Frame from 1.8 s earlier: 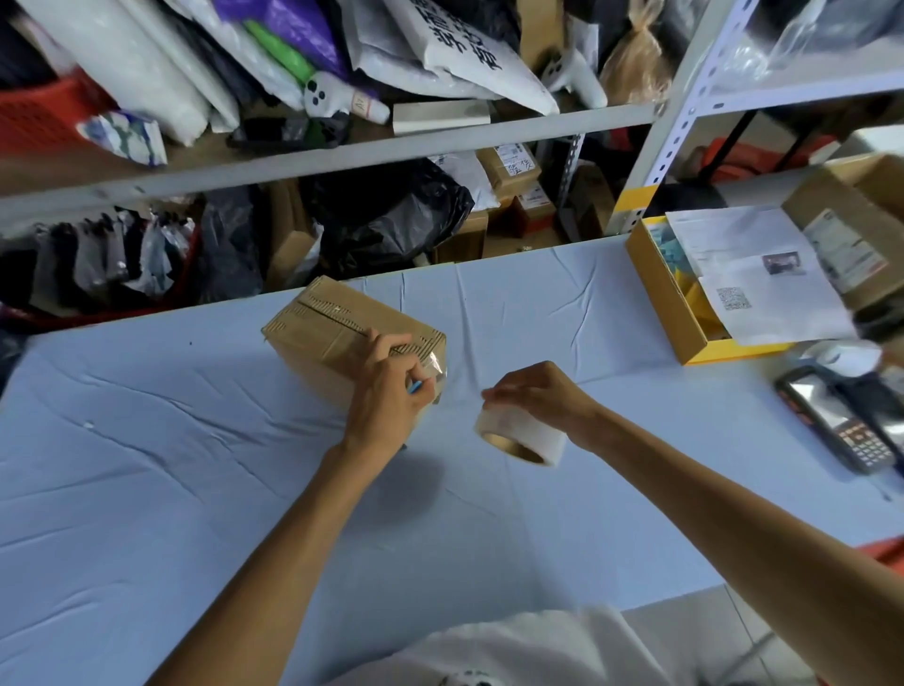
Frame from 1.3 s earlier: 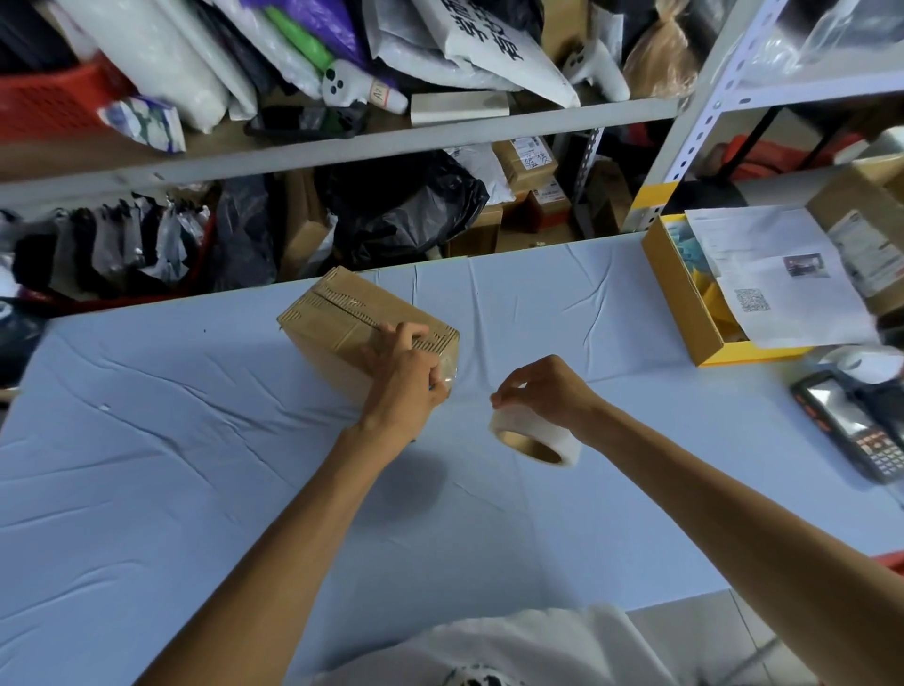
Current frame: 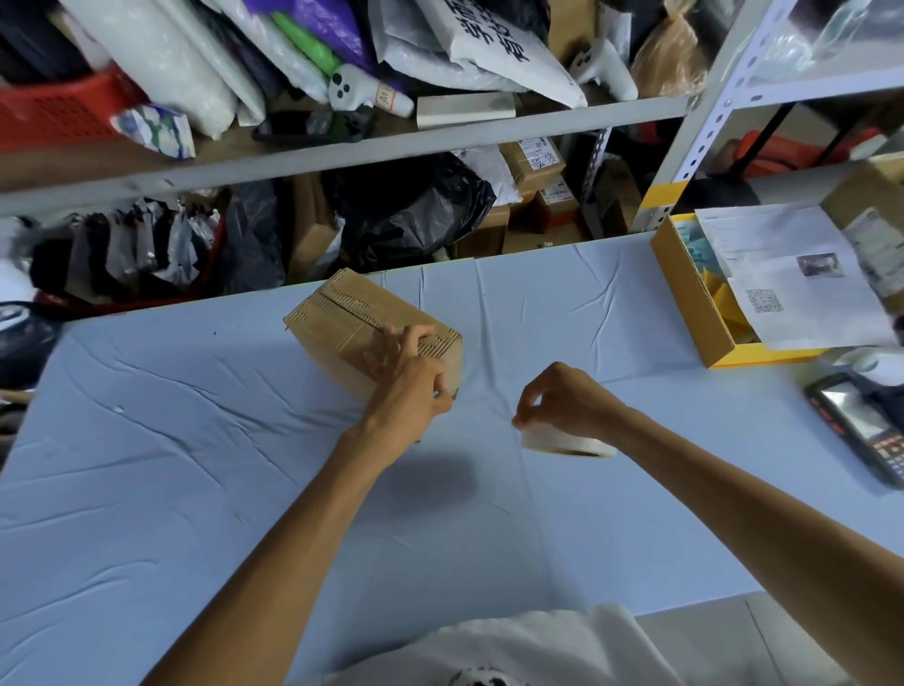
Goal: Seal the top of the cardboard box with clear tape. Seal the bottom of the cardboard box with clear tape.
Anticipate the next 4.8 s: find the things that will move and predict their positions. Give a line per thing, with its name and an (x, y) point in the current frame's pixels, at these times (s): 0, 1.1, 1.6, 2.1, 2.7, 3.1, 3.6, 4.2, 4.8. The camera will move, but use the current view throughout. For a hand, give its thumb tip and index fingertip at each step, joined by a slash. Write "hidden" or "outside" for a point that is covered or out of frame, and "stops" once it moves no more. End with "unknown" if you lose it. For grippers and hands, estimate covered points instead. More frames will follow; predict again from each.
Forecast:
brown cardboard box: (359, 334) (324, 349) (312, 349) (302, 363) (302, 363) (302, 363) (334, 332) (344, 339) (326, 383)
roll of clear tape: (565, 440) (526, 432) (543, 463) (511, 416) (504, 447) (514, 446) stops
small blue-handled knife: hidden (424, 383) (432, 382) (362, 497) (356, 490) stops
left hand: (439, 395)/(439, 402) (437, 384)/(431, 388) (437, 381)/(432, 386) (401, 470)/(388, 470) (380, 491)/(358, 470) (422, 370)/(409, 363) (441, 371)/(444, 320) (443, 384)/(449, 325) (415, 412)/(415, 317)
right hand: (512, 422)/(520, 424) (508, 443)/(516, 434) (509, 472)/(473, 374) (479, 456)/(478, 395) (469, 450)/(485, 387) (455, 372)/(454, 360) (451, 373)/(460, 353) (457, 385)/(491, 356) (446, 364)/(443, 328)

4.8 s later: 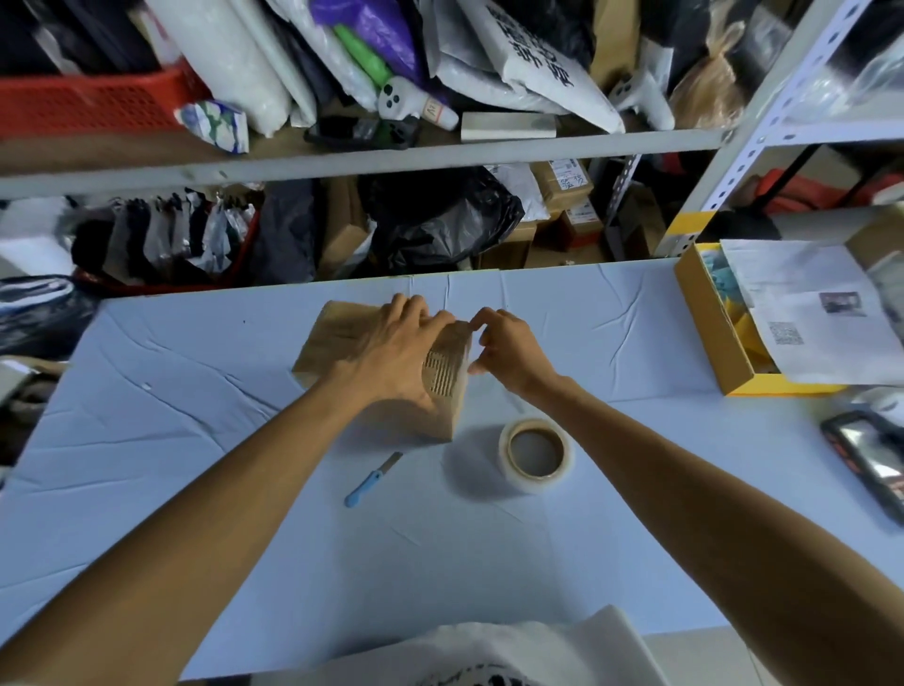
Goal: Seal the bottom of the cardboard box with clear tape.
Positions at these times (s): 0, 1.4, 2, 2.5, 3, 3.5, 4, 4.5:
roll of clear tape: (535, 454) (508, 320) (508, 323) (527, 348) (512, 337) (500, 402) (500, 445) (478, 427)
left hand: (441, 410)/(448, 318) (473, 316)/(479, 296) (483, 314)/(470, 311) (456, 291)/(444, 292) (445, 272)/(439, 278) (424, 278)/(417, 284) (438, 296)/(434, 295) (443, 292)/(443, 291)
right hand: (472, 367)/(472, 332) (509, 345)/(500, 310) (514, 349)/(507, 326) (498, 328)/(515, 337) (497, 326)/(505, 331) (477, 345)/(495, 377) (469, 372)/(491, 405) (462, 363)/(483, 391)

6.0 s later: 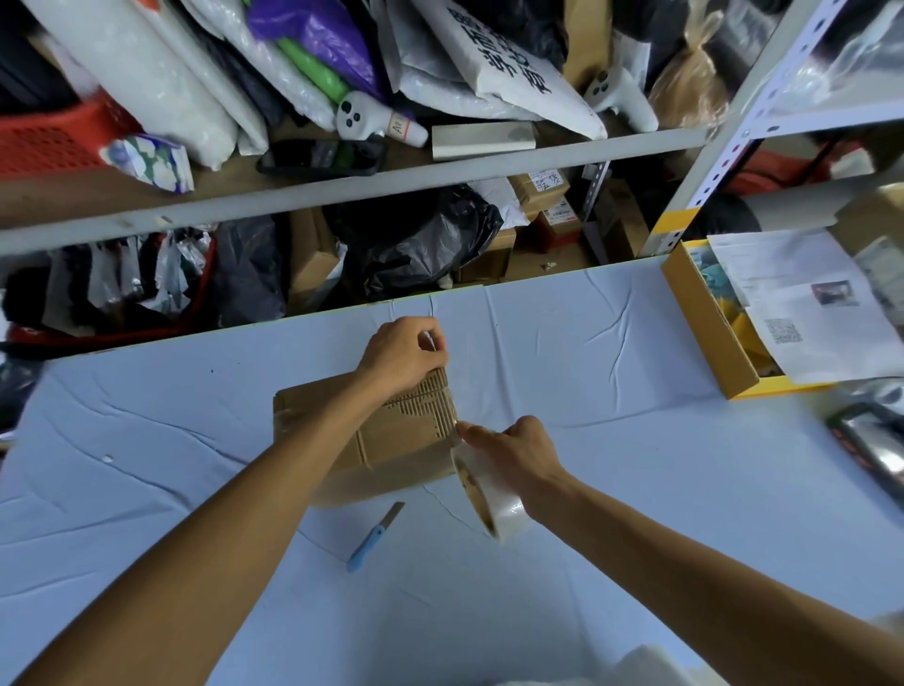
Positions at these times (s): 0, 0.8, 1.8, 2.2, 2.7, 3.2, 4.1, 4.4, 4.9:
brown cardboard box: (379, 436) (379, 436) (327, 444) (325, 448) (331, 447) (323, 444) (326, 448) (313, 441) (318, 439)
roll of clear tape: (489, 489) (496, 488) (459, 401) (478, 414) (500, 443) (503, 465) (524, 488) (511, 475) (518, 482)
small blue-handled knife: (374, 536) (374, 536) (374, 536) (374, 536) (374, 536) (374, 536) (374, 536) (374, 536) (382, 505)
left hand: (447, 350)/(445, 349) (461, 356)/(457, 351) (402, 393)/(394, 352) (399, 400)/(399, 365) (408, 402)/(417, 383) (401, 397)/(414, 376) (406, 377)/(411, 385) (402, 363)/(416, 344) (382, 535)/(380, 532)
right hand: (461, 421)/(489, 443) (463, 414)/(501, 433) (418, 373)/(439, 372) (451, 398)/(462, 384) (456, 427)/(474, 398) (471, 433)/(465, 426) (468, 445)/(481, 447) (475, 436)/(470, 434) (479, 447)/(474, 443)

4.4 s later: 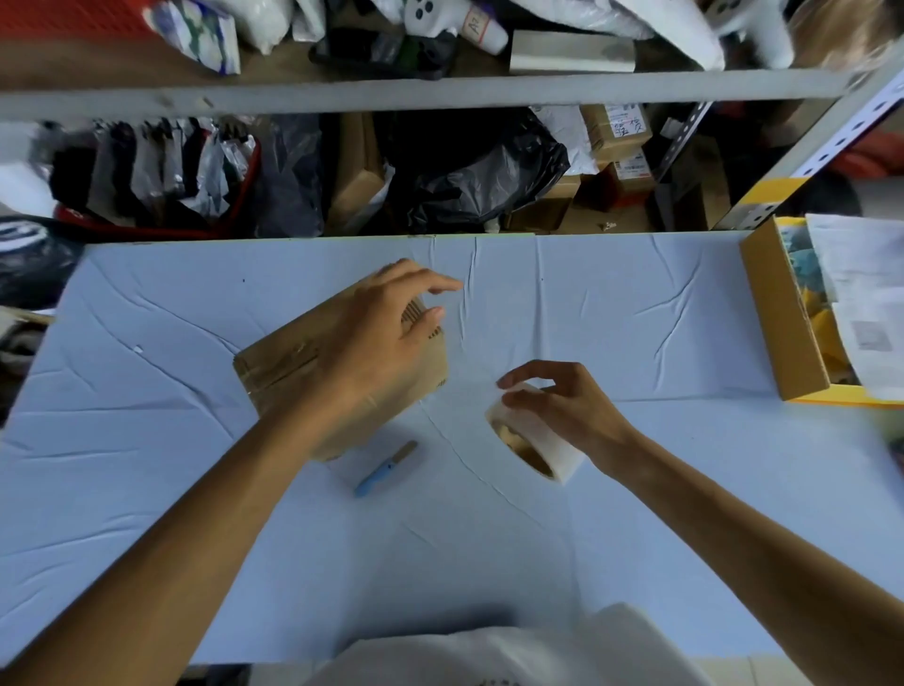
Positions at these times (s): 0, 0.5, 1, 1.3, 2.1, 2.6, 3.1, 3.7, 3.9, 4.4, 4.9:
roll of clear tape: (535, 438) (529, 463) (534, 458) (543, 452) (548, 449) (567, 444) (594, 434) (575, 446) (573, 450) (587, 461) (520, 442)
small blue-handled knife: (384, 468) (396, 443) (413, 404) (423, 361) (449, 367) (458, 378) (436, 365) (441, 379) (441, 379) (437, 381) (417, 472)
left hand: (438, 300)/(457, 282) (389, 473)/(388, 469) (431, 397)/(429, 404) (442, 355)/(426, 365) (454, 366)/(439, 371) (456, 376)/(444, 378) (440, 366)/(430, 368) (447, 383)/(443, 384) (446, 385)/(444, 387) (438, 380)/(431, 387) (441, 482)/(423, 476)
right hand: (503, 392)/(499, 389) (506, 404)/(501, 399) (503, 401)/(498, 397) (507, 397)/(498, 394) (514, 378)/(495, 388) (524, 378)/(511, 389) (576, 396)/(566, 405) (549, 434)/(566, 439) (555, 437)/(567, 442) (551, 461)/(555, 447) (524, 437)/(509, 412)

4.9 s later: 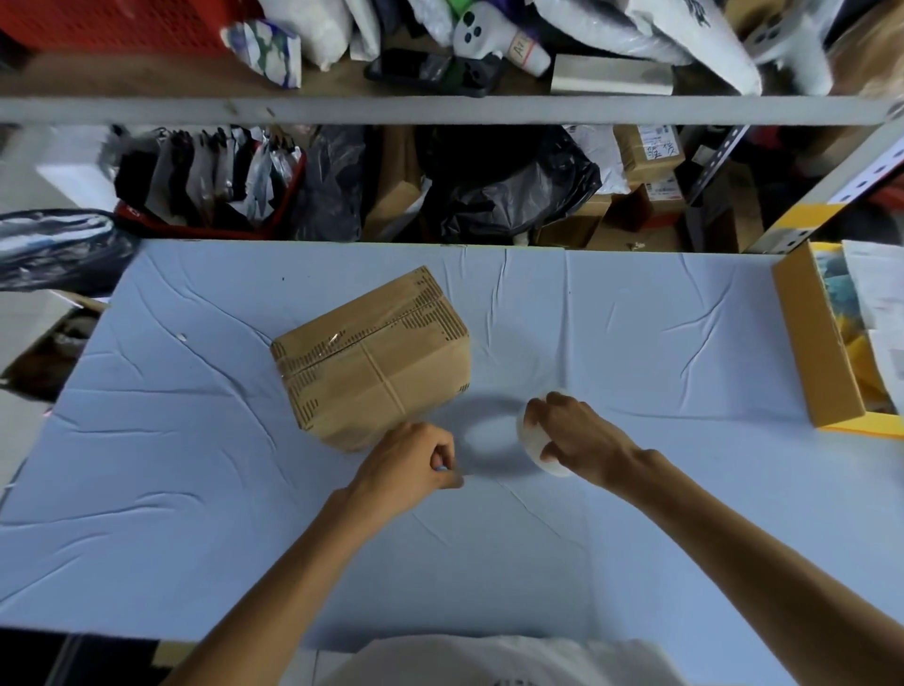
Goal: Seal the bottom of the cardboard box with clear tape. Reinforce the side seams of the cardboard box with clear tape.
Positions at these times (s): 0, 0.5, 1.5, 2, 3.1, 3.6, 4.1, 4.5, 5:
brown cardboard box: (373, 359) (373, 359) (361, 357) (356, 353) (374, 359) (371, 360) (408, 322) (400, 307) (381, 314)
roll of clear tape: (548, 440) (551, 428) (529, 433) stops
small blue-handled knife: (442, 467) (435, 465) (422, 463) stops
left hand: (466, 478)/(448, 470) (486, 449)/(475, 431) (461, 333)/(461, 318) (460, 351)/(458, 331) (373, 389)/(345, 312) (378, 396)/(349, 317) (385, 407)/(338, 307) (395, 379)/(332, 308) (374, 333)/(337, 275)
right hand: (549, 441)/(535, 417) (527, 454)/(525, 439) (485, 350)/(482, 338) (481, 362)/(484, 341) (463, 368)/(461, 345) (443, 342)/(443, 358) (496, 306)/(497, 293) (450, 306)/(491, 258) (409, 397)/(424, 279)

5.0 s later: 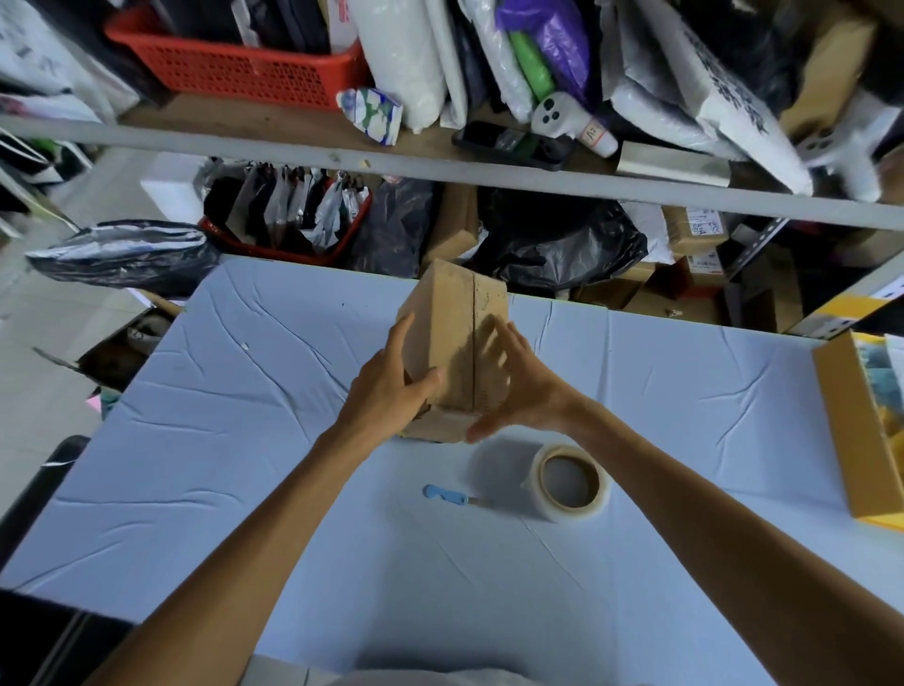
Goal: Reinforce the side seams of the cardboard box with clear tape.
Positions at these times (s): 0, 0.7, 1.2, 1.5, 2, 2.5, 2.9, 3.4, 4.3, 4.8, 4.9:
brown cardboard box: (455, 351) (455, 370) (453, 386) (456, 386) (463, 407) stops
roll of clear tape: (568, 482) (568, 482) (568, 482) (568, 482) (606, 413) (638, 364) (628, 371) (629, 364) (609, 408) (625, 418) (645, 444)
left hand: (441, 366)/(413, 310) (436, 403)/(468, 311) (458, 412)/(444, 331) (460, 416)/(453, 303) (532, 374)/(529, 349) (579, 337)/(566, 339) (545, 344)/(544, 351) (528, 329)/(554, 292) (539, 375)/(534, 377) (536, 355)/(536, 319) (537, 358)/(533, 319)
right hand: (465, 430)/(487, 322) (510, 378)/(510, 324) (504, 381)/(500, 362) (518, 450)/(533, 434) (585, 452)/(592, 435) (600, 417)/(608, 392) (594, 432)/(600, 412) (599, 409)/(602, 390) (608, 424)/(596, 404) (593, 404)/(603, 396) (592, 399)/(620, 405)

